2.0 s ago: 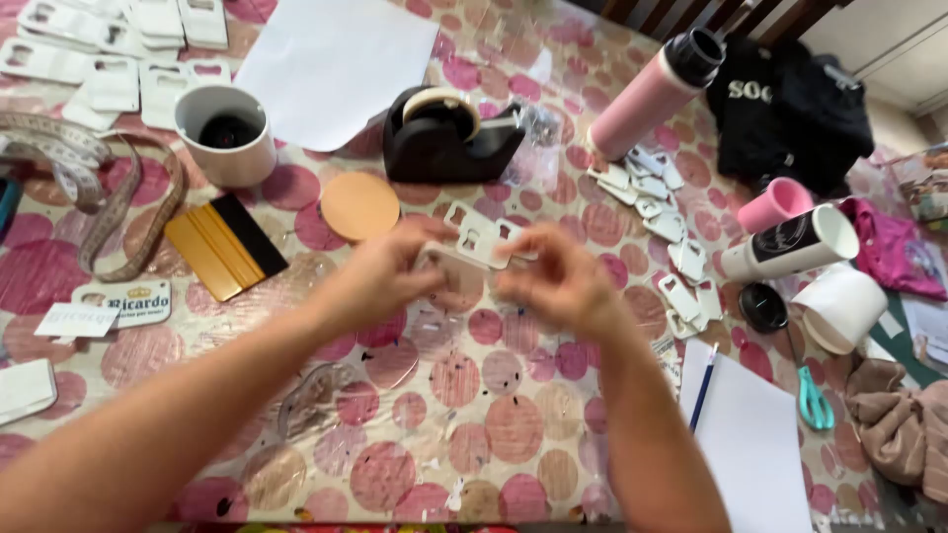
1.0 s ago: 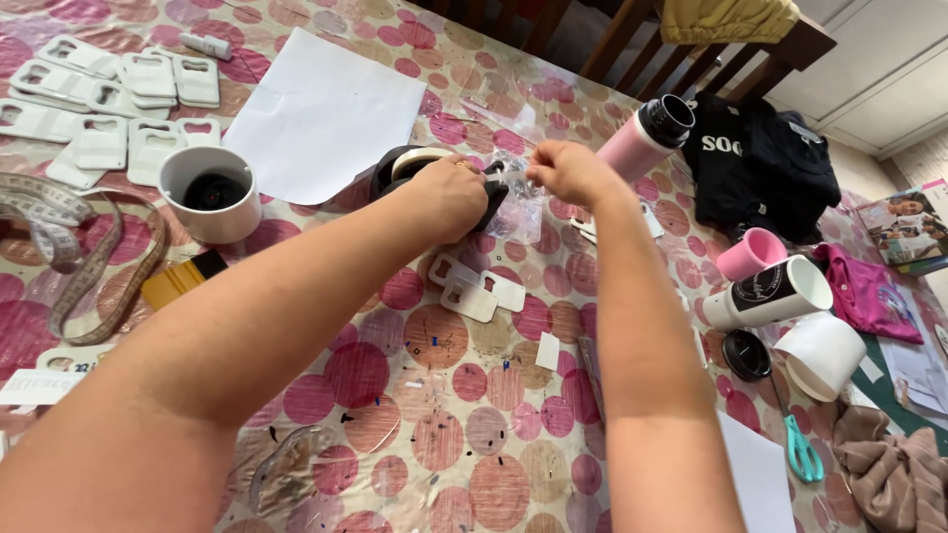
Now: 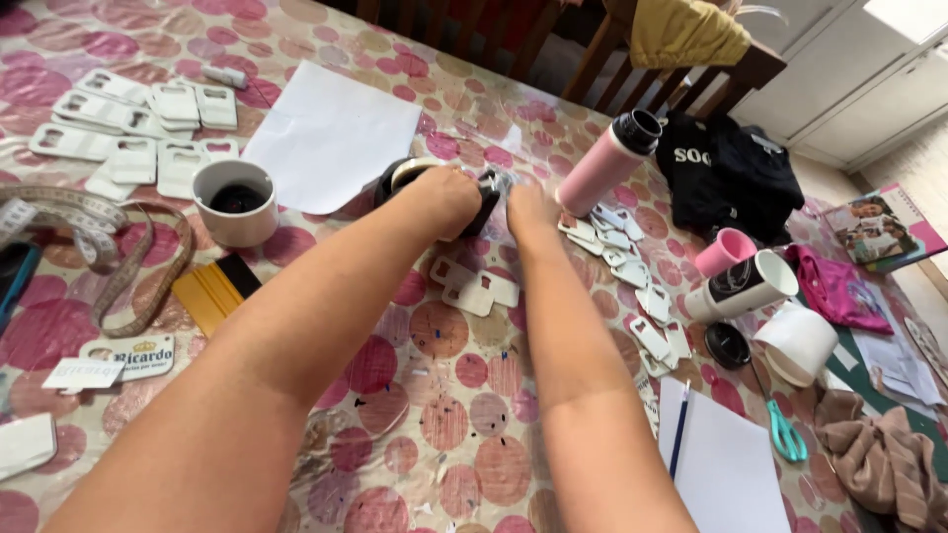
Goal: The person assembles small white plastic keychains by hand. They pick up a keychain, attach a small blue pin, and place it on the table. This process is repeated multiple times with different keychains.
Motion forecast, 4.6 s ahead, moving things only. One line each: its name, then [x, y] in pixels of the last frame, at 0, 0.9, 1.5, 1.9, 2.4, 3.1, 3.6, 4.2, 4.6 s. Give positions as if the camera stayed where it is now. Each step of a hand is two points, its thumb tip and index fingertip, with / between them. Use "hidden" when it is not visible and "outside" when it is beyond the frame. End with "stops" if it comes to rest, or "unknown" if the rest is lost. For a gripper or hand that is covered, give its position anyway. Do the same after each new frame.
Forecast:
white plastic bottle-opener keychain: hidden [436, 316] [435, 320] [442, 322] [449, 324] [436, 324] [437, 339] [450, 348] [450, 356]
left hand: [465, 209]/[467, 208] [453, 327]/[448, 320] [449, 327]/[447, 326] [448, 330]/[446, 323] [458, 333]/[457, 322] [445, 331]/[436, 339] [445, 342]/[424, 345] [455, 365]/[448, 363] [455, 363]/[443, 361]
right hand: [518, 192]/[515, 202] [472, 322]/[471, 323] [462, 328]/[458, 328] [468, 325]/[462, 328] [466, 324]/[461, 331] [451, 345]/[467, 339] [466, 349]/[458, 334] [459, 357]/[459, 350] [481, 343]/[473, 343]

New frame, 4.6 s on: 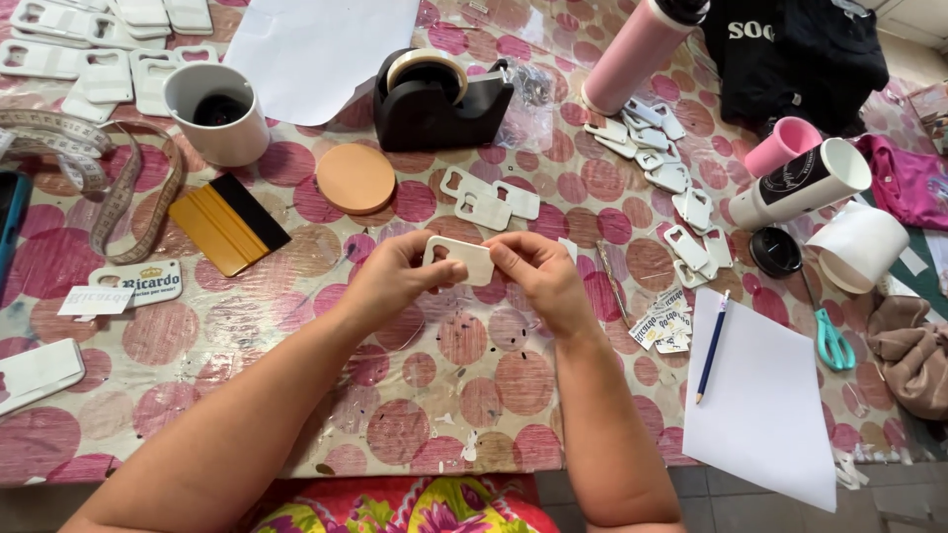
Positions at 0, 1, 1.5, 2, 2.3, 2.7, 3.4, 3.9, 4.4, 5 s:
white plastic bottle-opener keychain: [458, 262] [524, 211] [494, 196] stops
white plastic bottle-opener keychain: [684, 247] [684, 247] [684, 247] [687, 241] [684, 239] [517, 298] [459, 259] [449, 251] [462, 252] [457, 256]
small white paper label: [569, 252] [569, 252] [569, 252] [569, 252] [569, 252] [569, 252] [553, 245] [506, 246] [482, 265] [476, 270]
left hand: [464, 270]/[451, 269] [465, 264]/[469, 251] [466, 277]/[477, 259] [467, 283]/[477, 266] [466, 281]/[474, 264] [486, 316]/[503, 267] [458, 263]/[466, 258] [452, 264]/[458, 246] [459, 269]/[468, 245] [460, 275]/[465, 255]
right hand: [489, 246]/[481, 248] [543, 215]/[545, 201] [561, 189]/[565, 171] [680, 250]/[692, 244] [668, 261]/[690, 239] [528, 294]/[518, 290] [554, 250]/[565, 224] [515, 249]/[505, 224] [491, 268]/[506, 241] [479, 274]/[502, 241]

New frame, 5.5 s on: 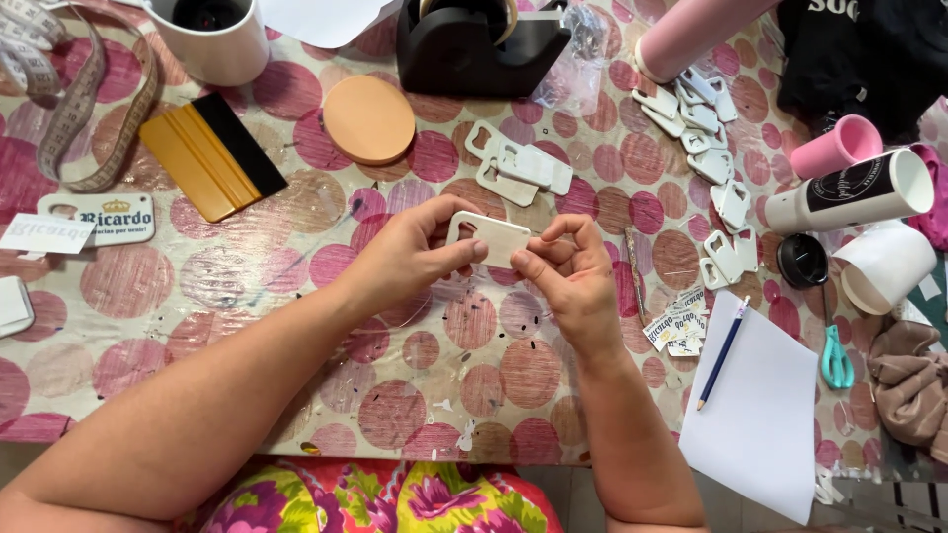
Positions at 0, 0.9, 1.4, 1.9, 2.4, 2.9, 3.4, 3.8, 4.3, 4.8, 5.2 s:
left hand: [479, 249]/[487, 220] [476, 249]/[483, 231] [480, 260]/[484, 233] [481, 261]/[486, 236] [481, 254]/[486, 232] [480, 252]/[486, 232] [479, 251]/[484, 232] [480, 252]/[484, 230] [481, 251]/[483, 229] [471, 214]/[485, 234] [476, 250]/[483, 239]
right hand: [522, 256]/[547, 239] [515, 254]/[538, 240] [513, 256]/[545, 236] [515, 254]/[547, 235] [542, 239]/[560, 229] [526, 252]/[558, 232] [527, 253]/[560, 232] [533, 250]/[560, 232] [534, 252]/[561, 231] [522, 251]/[560, 233] [523, 250]/[560, 232]

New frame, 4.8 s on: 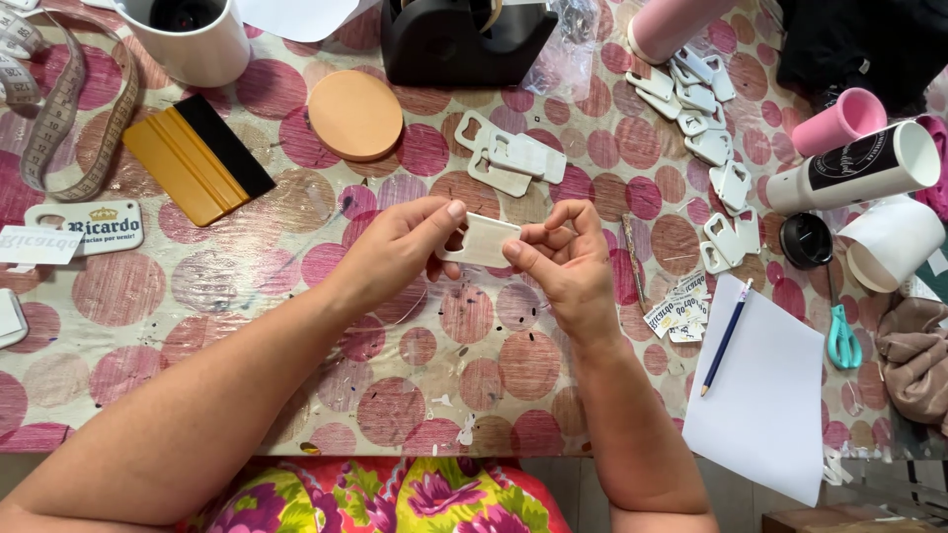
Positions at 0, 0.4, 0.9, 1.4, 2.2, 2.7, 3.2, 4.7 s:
white plastic bottle-opener keychain: [478, 240] [479, 238] [477, 239] hidden hidden hidden [490, 129] [514, 161]
small white paper label: [487, 243] [491, 241] [491, 242] hidden hidden hidden [509, 128] [534, 161]
piece of clear tape: hidden hidden hidden hidden [556, 5] outside [545, 137] [547, 163]
left hand: [459, 208]/[475, 227] [467, 244]/[474, 233] [475, 249]/[475, 238] [480, 206]/[473, 189] [506, 44]/[502, 43] [512, 54]/[504, 48] [510, 137]/[498, 140] [530, 164]/[500, 174]
right hand: [514, 243]/[552, 223] [514, 242]/[552, 223] [510, 245]/[552, 225] [553, 123]/[561, 89] [573, 29]/[576, 39] outside [555, 154]/[588, 138] [525, 194]/[534, 185]

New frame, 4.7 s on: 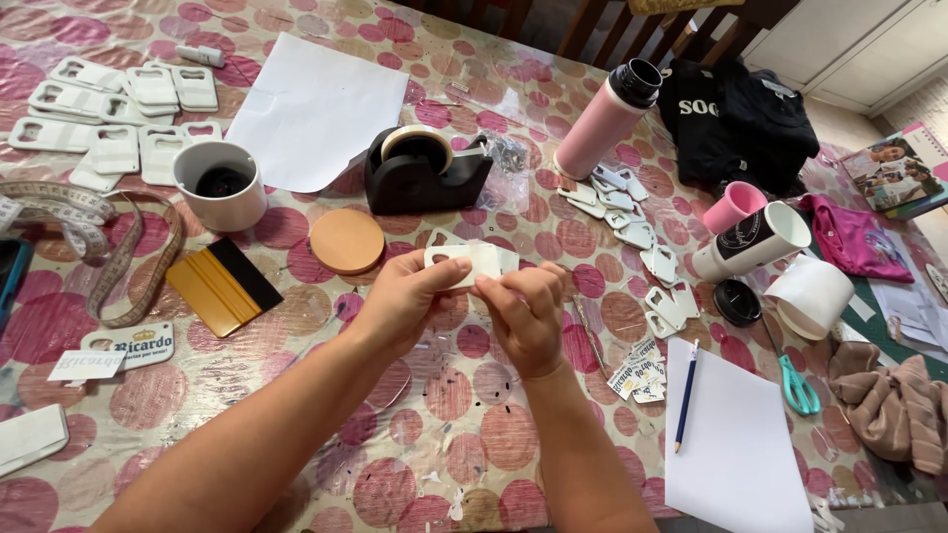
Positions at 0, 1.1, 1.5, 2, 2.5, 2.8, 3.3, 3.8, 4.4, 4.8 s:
white plastic bottle-opener keychain: [462, 265] [478, 287] [489, 254] [490, 242] stops
white plastic bottle-opener keychain: [665, 306] [665, 306] [665, 306] [668, 309] [668, 302] [605, 344] [510, 369] [456, 330] [431, 311] [442, 325]
small white paper label: [477, 264] [492, 259] [496, 258] [497, 245] stops
small white paper label: hidden hidden hidden hidden hidden hidden [633, 372] [577, 339] [483, 306] [457, 329]
left hand: [472, 266]/[453, 275] [482, 303]/[481, 289] [474, 313]/[476, 275] [475, 309]/[480, 281] [475, 310]/[484, 289] [522, 374]/[530, 314] [496, 368]/[496, 353] [448, 327]/[451, 314] [425, 310]/[430, 292] [433, 330]/[438, 315]
right hand: [474, 288]/[478, 280] [492, 291]/[488, 290] [502, 253]/[503, 242] [671, 322]/[682, 310] [666, 319]/[677, 324] [630, 354]/[610, 342] [628, 392]/[628, 376] [578, 344]/[582, 332] [489, 303]/[480, 269] [456, 337]/[471, 307]

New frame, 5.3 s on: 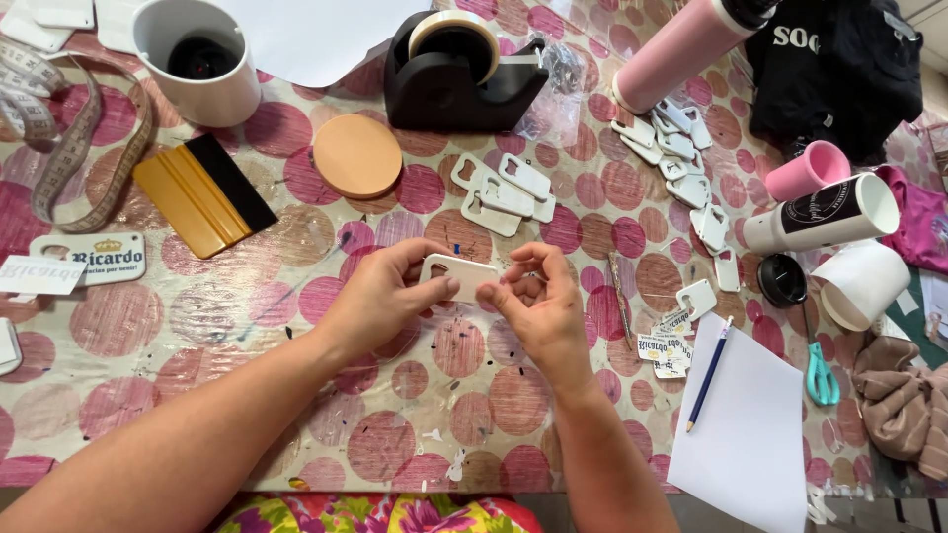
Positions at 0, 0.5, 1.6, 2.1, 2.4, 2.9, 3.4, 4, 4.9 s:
right hand: [477, 289]/[509, 256] [488, 280]/[495, 262] [485, 288]/[492, 263] [489, 286]/[494, 265] [491, 285]/[494, 257] [486, 291]/[495, 254] [494, 282]/[494, 258] [487, 281]/[487, 262] [484, 281]/[486, 266]

